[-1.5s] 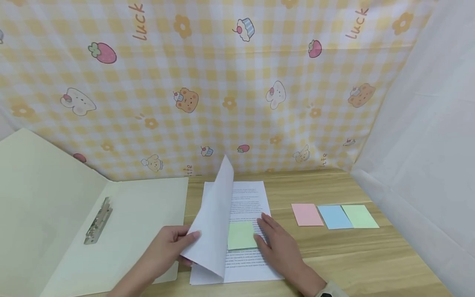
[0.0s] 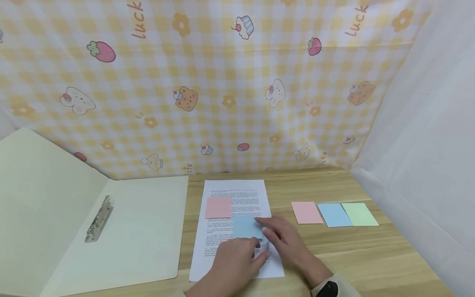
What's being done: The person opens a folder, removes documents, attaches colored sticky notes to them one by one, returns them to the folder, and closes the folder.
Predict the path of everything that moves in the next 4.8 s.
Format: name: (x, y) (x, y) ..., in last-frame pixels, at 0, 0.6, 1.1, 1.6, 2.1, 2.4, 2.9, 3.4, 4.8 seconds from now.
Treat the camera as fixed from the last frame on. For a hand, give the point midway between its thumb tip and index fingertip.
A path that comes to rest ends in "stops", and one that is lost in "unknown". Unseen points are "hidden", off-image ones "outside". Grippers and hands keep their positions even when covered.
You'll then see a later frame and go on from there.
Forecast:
printed documents with sticky notes: (236, 229) (236, 228) (236, 228) (236, 228) (237, 226) (237, 226) (231, 224) (232, 226) (214, 236)
cream clip folder: (86, 226) (86, 226) (86, 226) (86, 226) (86, 226) (86, 226) (86, 226) (86, 226) (119, 233)
left hand: (262, 254) (215, 227) (195, 214) (201, 210) (201, 212) (199, 216) (192, 216) (173, 224) (152, 271)
right hand: (257, 225) (256, 235) (255, 235) (255, 235) (255, 235) (256, 232) (264, 212) (260, 220) (241, 223)

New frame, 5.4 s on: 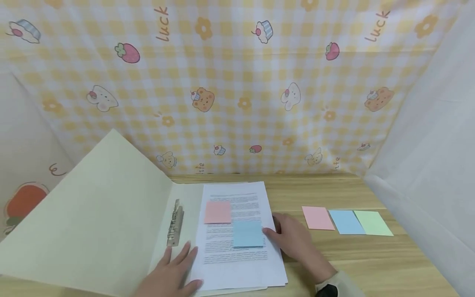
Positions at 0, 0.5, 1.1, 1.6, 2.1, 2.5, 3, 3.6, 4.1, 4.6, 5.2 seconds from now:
printed documents with sticky notes: (235, 234) (242, 232) (233, 233) (225, 234) (227, 231) stops
cream clip folder: (156, 227) (164, 226) (163, 230) (166, 227) (170, 226) (170, 227) (170, 227) (170, 227) (170, 227) (171, 224) (173, 221)
left hand: (197, 267) (201, 263) (170, 267) (173, 264) (179, 263) (171, 235) (182, 201) (187, 199) (187, 199) (181, 201) (178, 235)
right hand: (262, 225) (241, 241) unknown

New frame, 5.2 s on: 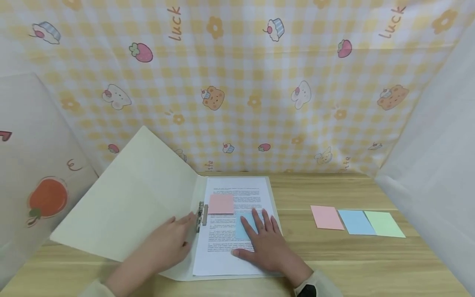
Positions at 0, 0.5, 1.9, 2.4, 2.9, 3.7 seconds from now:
cream clip folder: (183, 217) (183, 218) (182, 220) hidden hidden (239, 219)
left hand: (188, 230) (190, 245) unknown

